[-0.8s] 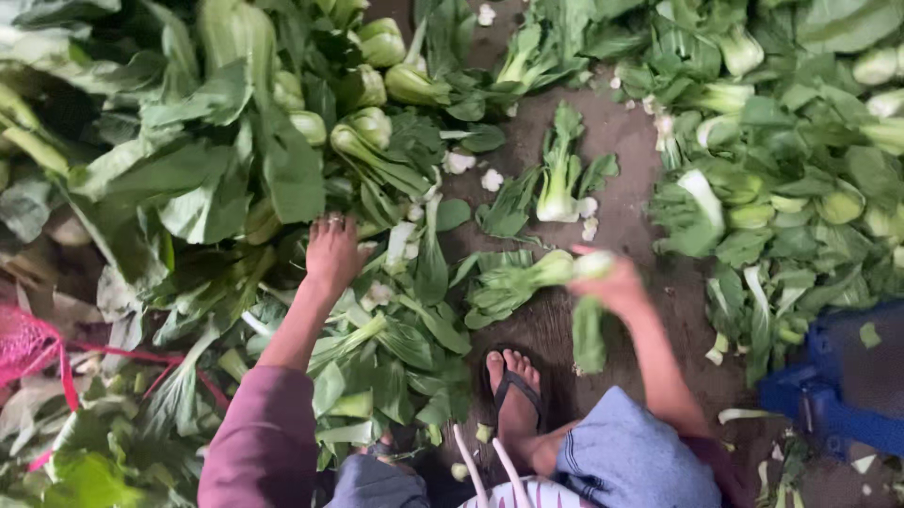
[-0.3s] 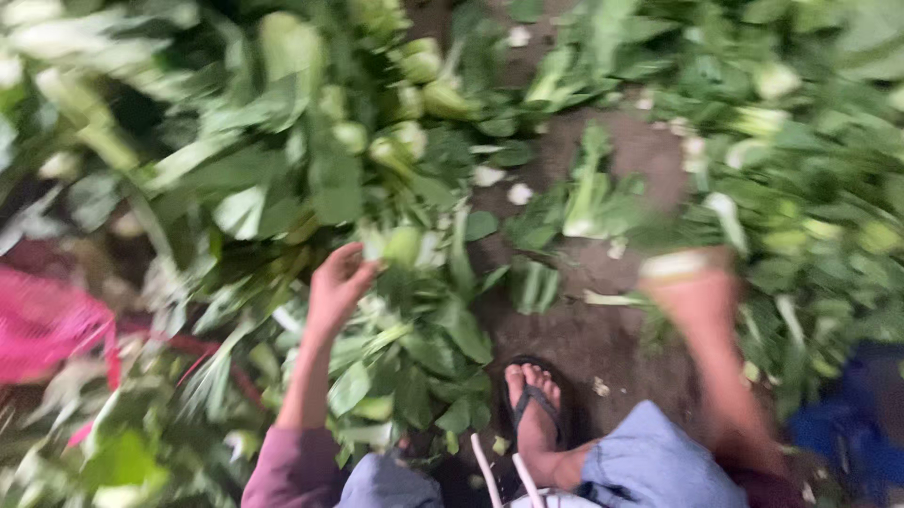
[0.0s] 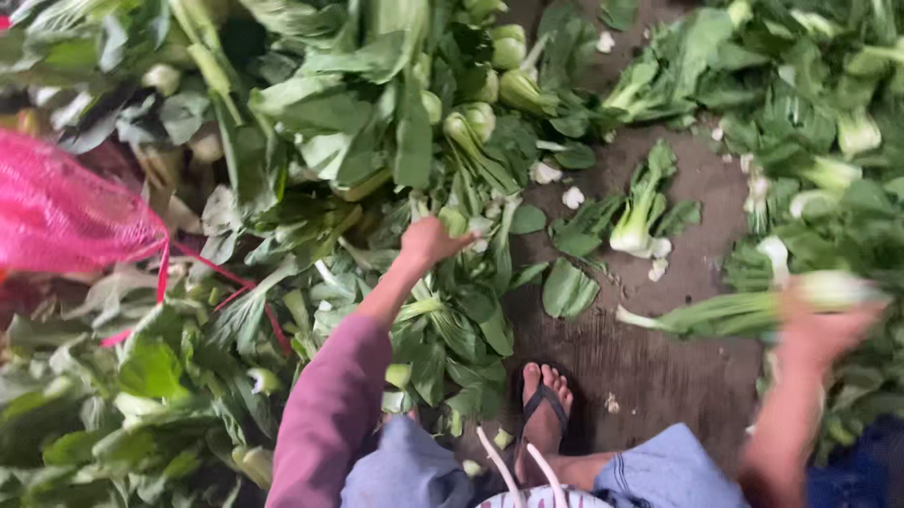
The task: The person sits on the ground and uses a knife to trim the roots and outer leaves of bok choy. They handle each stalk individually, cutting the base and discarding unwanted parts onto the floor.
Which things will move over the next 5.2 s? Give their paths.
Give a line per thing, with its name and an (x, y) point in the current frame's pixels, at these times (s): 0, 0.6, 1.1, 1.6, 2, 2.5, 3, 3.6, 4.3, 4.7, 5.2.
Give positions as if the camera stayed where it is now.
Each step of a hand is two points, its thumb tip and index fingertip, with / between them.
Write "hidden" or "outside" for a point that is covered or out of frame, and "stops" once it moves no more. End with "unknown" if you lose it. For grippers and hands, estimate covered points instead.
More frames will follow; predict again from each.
knife with teal handle: hidden (480, 312) (472, 313) (529, 274) (499, 329) (790, 173) (566, 269) (451, 260) (231, 281) (441, 260) (500, 281)
slender bok choy: (774, 306) (506, 336) (494, 335) (529, 357) (473, 368) (794, 119) hidden hidden hidden hidden hidden
plump bok choy: (452, 229) (457, 305) (454, 313) (433, 326) (452, 354) (764, 80) hidden hidden hidden hidden hidden
bunch of loose bok choy leaves: (438, 322) (438, 322) (438, 322) (438, 322) (438, 322) (438, 322) (391, 317) (337, 317) (167, 343) (136, 341) hidden
small bok choy: hidden hidden hidden hidden hidden hidden hidden hidden hidden (324, 237) (342, 243)
left hand: (471, 233)/(438, 230) (480, 329)/(462, 283) (468, 332)/(448, 291) (419, 297)/(447, 300) (441, 313)/(464, 305) (458, 345)/(459, 322) (487, 395)/(502, 371) (431, 356)/(422, 341) (262, 359)/(237, 343) (287, 307)/(262, 316) (367, 249)/(337, 216)
right hand: (785, 283)/(829, 280) (503, 355)/(506, 312) (495, 346)/(501, 308) (521, 344)/(514, 307) (476, 359)/(465, 334) (748, 159)/(739, 157) (549, 258)/(555, 238) (430, 267)/(443, 238) (192, 295)/(201, 288) (427, 280)/(416, 252) (491, 289)/(484, 287)

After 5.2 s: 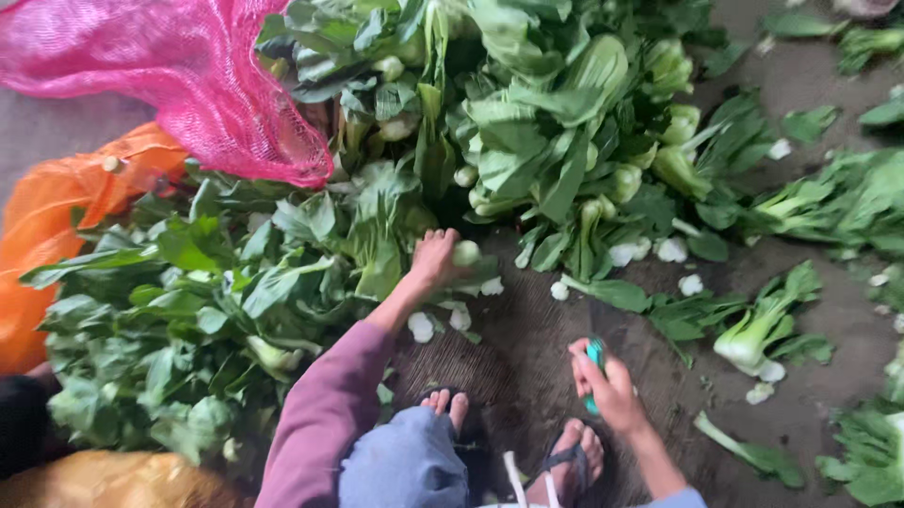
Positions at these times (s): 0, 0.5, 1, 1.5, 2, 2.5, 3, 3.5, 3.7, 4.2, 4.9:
knife with teal handle: (593, 353) (494, 255) (475, 365) (540, 293) (548, 328) (596, 317) (773, 326) (708, 327) (663, 320) (536, 339) (617, 344)
small bok choy: (455, 257) (370, 69) (235, 28) (481, 266) (507, 315) (558, 334) (683, 354) (639, 368) (611, 362) (554, 362) (581, 386)
leafy bok choy: hidden hidden hidden (496, 193) (496, 193) (496, 193) (496, 193) (520, 235) (470, 272) (514, 300) (547, 365)
bok choy outer leaf: hidden hidden hidden hidden hidden (517, 345) (468, 331) (468, 331) hidden hidden hidden
left hand: (475, 271)/(460, 232) (373, 102)/(363, 63) outside (505, 298)/(492, 248) (523, 346)/(519, 312) (511, 297)/(533, 312) (501, 245)/(491, 210) (490, 277)/(481, 230) (442, 263)/(459, 235) (536, 353)/(527, 296) (541, 334)/(545, 317)
right hand: (581, 357)/(573, 351) (470, 276)/(442, 265) (431, 399)/(426, 406) (557, 292)/(553, 293) (574, 314)/(580, 332) (564, 344)/(577, 322) (731, 353)/(724, 331) (664, 368)/(666, 335) (619, 369)/(630, 338) (548, 373)/(563, 344) (578, 374)/(581, 352)

